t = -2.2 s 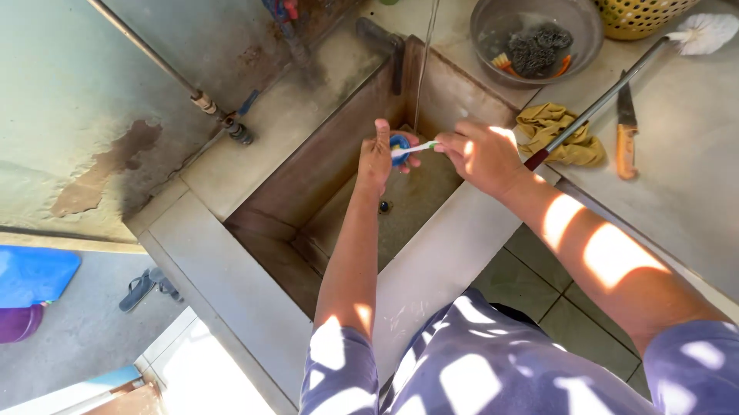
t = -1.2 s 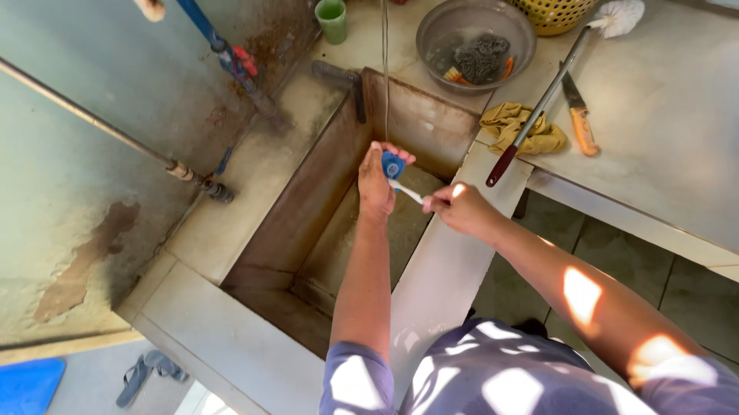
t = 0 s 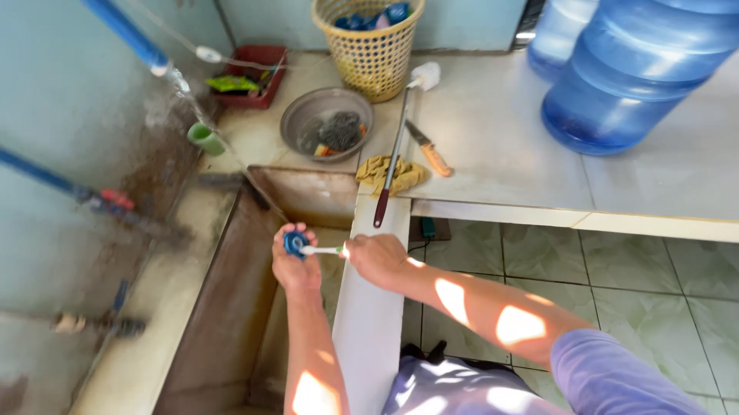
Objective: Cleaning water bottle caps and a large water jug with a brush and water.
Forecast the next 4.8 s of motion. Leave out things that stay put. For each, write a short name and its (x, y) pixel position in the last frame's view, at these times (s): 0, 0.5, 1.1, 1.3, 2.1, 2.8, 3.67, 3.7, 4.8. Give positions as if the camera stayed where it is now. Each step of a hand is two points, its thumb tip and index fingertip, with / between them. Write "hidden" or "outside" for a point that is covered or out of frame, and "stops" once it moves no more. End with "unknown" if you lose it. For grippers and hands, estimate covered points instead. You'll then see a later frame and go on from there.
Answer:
blue bottle cap: (296, 243) (317, 254) (280, 269) (290, 274) (294, 258) (282, 259) (283, 262) (282, 263) (313, 257)
white and green toothbrush: (334, 250) (356, 260) (312, 271) (316, 269) (322, 251) (309, 249) (326, 275) (326, 273) (341, 261)
left hand: (278, 236)/(289, 230) (282, 249)/(307, 243) (246, 261)/(277, 255) (258, 269)/(283, 262) (255, 250)/(300, 247) (246, 255)/(284, 244) (236, 264)/(286, 249) (235, 265)/(286, 249) (286, 241)/(320, 245)
right hand: (349, 260)/(349, 261) (368, 265)/(371, 263) (328, 274)/(331, 275) (331, 267)/(332, 263) (331, 255)/(340, 247) (320, 252)/(331, 246) (342, 283)/(351, 289) (343, 280)/(349, 286) (350, 264)/(366, 265)

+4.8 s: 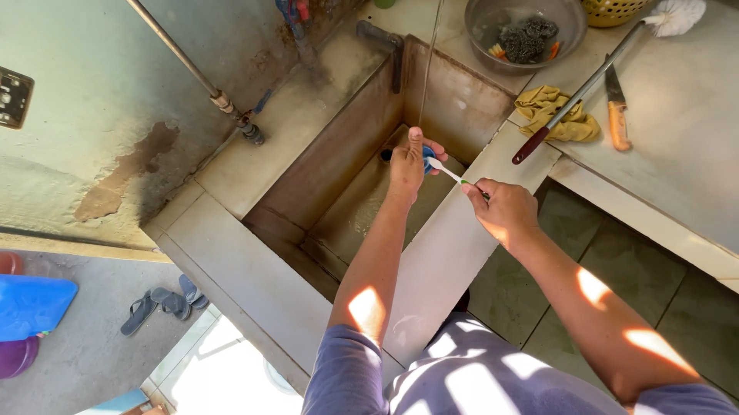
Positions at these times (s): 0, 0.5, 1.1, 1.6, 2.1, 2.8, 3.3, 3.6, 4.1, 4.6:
blue bottle cap: (427, 159) (439, 134) (474, 154) (471, 106) (439, 115) (391, 142) (397, 124) (394, 127) (390, 130) (388, 140)
white and green toothbrush: (455, 178) (453, 170) (505, 53) (517, 30) (477, 125) (437, 133) (415, 155) (423, 140) (412, 157) (419, 165)
left hand: (413, 128)/(438, 151) (412, 112)/(444, 119) (448, 134)/(477, 137) (449, 94)/(470, 89) (405, 94)/(443, 103) (352, 116)/(401, 127) (367, 111)/(395, 94) (365, 104)/(406, 119) (368, 111)/(388, 113) (346, 119)/(391, 130)
right hand: (463, 185)/(476, 194) (463, 177)/(465, 205) (519, 63)/(513, 61) (532, 47)/(525, 44) (506, 135)/(496, 128) (464, 140)/(449, 130) (432, 163)/(424, 163) (450, 149)/(438, 136) (436, 166)/(431, 174) (439, 177)/(434, 189)

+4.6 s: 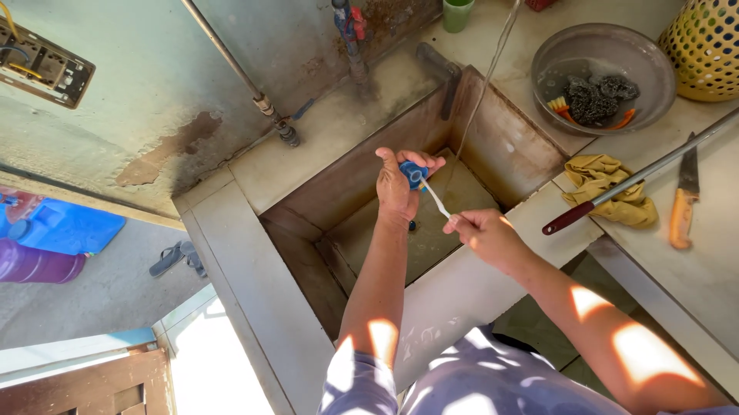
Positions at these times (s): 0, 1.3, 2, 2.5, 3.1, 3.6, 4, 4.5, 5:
blue bottle cap: (413, 174) (417, 173) (418, 159) (423, 157) (466, 153) (497, 171) (501, 165) (518, 148) (549, 175)
white and green toothbrush: (440, 204) (440, 198) (429, 186) (459, 187) (497, 174) (523, 165) (534, 160) (535, 180) (577, 208)
left hand: (377, 146)/(419, 165) (379, 147)/(425, 166) (398, 153)/(428, 148) (400, 132)/(440, 146) (448, 120)/(478, 142) (479, 136)/(497, 156) (489, 126)/(507, 149) (511, 106)/(524, 143) (553, 132)/(547, 172)
right hand: (456, 221)/(449, 231) (461, 209)/(459, 214) (445, 197)/(445, 212) (480, 203)/(485, 203) (510, 196)/(512, 198) (535, 186)/(531, 193) (546, 182)/(551, 188) (548, 212)/(548, 207) (579, 243)/(576, 242)

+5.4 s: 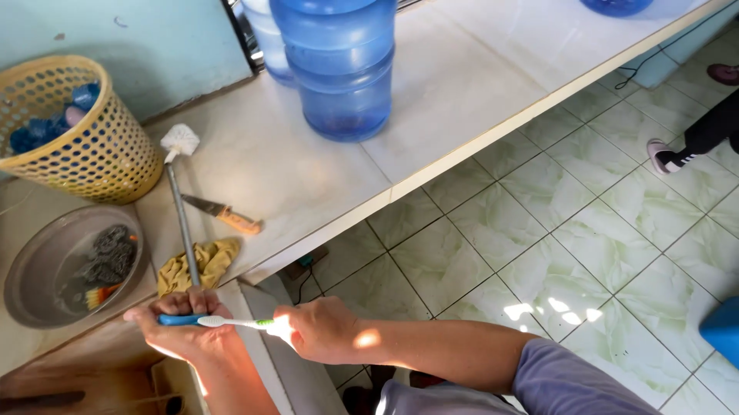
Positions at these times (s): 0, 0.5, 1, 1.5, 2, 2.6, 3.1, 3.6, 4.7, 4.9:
blue bottle cap: (181, 319) (135, 404) outside outside outside outside outside (133, 401) (119, 375) (121, 363)
white and green toothbrush: (248, 323) (144, 392) (187, 371) (166, 382) (159, 373) (190, 372) (165, 359) (166, 358) (177, 332) (167, 285)
left hand: (131, 310)/(179, 315) outside/(115, 413) outside outside outside outside outside outside/(93, 405) outside/(98, 385) (76, 404)/(98, 377)
right hand: (281, 328)/(276, 321) (213, 395)/(212, 387) (173, 414)/(181, 412) outside/(153, 413) outside/(145, 401) (168, 412)/(187, 400) (146, 395)/(163, 389) (146, 404)/(161, 389) (168, 331)/(177, 324) (165, 281)/(171, 279)

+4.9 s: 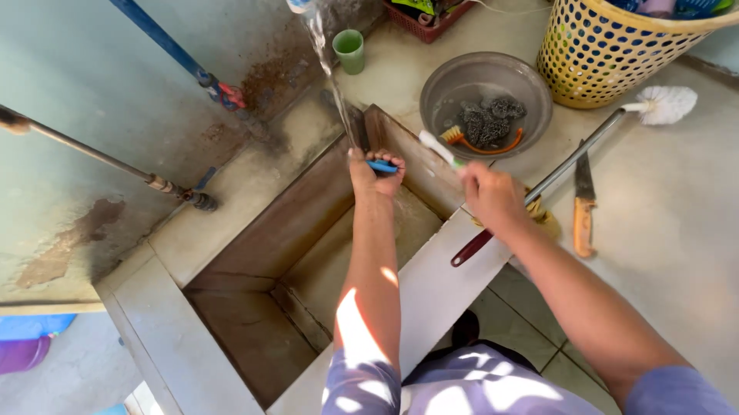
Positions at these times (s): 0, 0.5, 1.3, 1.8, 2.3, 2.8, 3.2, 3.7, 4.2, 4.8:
blue bottle cap: (382, 167) (358, 159) (352, 170) (361, 171) (348, 173) (367, 180) (379, 184) (365, 193) (369, 181) (360, 176)
white and green toothbrush: (447, 156) (478, 118) stops
left hand: (349, 154)/(370, 159) (346, 143)/(360, 136) (340, 163)/(354, 152) (343, 150)/(352, 140) (353, 179)/(343, 171) (355, 184)/(371, 179) (371, 181)/(375, 177) (358, 196)/(360, 190) (357, 179)/(359, 173) (337, 162)/(351, 153)
right hand: (462, 174)/(465, 175) (355, 145)/(346, 140) (357, 170)/(354, 175) (371, 148)/(355, 157) (362, 152)/(340, 162) (353, 173)/(357, 172) (380, 177)/(376, 167) (368, 183)/(360, 183) (378, 169)/(369, 177) (342, 173)/(348, 169)

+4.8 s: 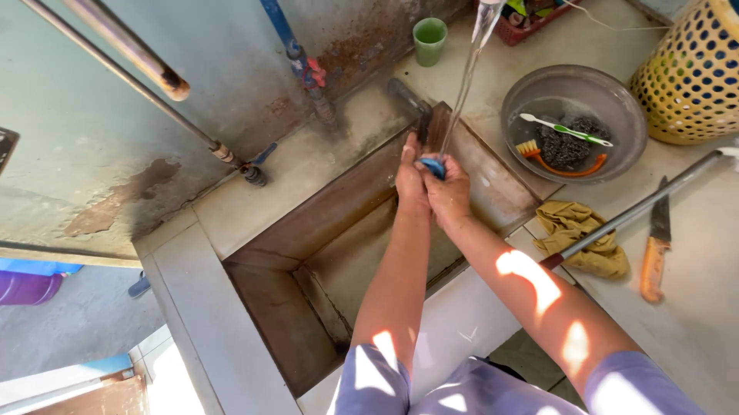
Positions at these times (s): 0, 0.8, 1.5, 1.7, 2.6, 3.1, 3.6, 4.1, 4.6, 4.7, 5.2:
blue bottle cap: (433, 167) (422, 174) (433, 165) (434, 179) (436, 172) (441, 164) (428, 169) (422, 158) (437, 145) (459, 158) outside
left hand: (407, 149)/(422, 141) (396, 166)/(413, 156) (415, 163)/(427, 150) (421, 172)/(427, 158) (438, 186)/(430, 170) (432, 176)/(436, 165) (429, 178)/(420, 164) (427, 172)/(420, 162) (432, 163)/(425, 146) (455, 165)/(447, 146) outside
right hand: (420, 162)/(426, 158) (423, 158)/(422, 170) (441, 183)/(430, 167) (440, 191)/(437, 174) (450, 168)/(441, 173) (436, 174)/(443, 160) (440, 174)/(432, 165) (433, 173)/(425, 153) (449, 171)/(443, 147) (467, 168)/(463, 153) outside

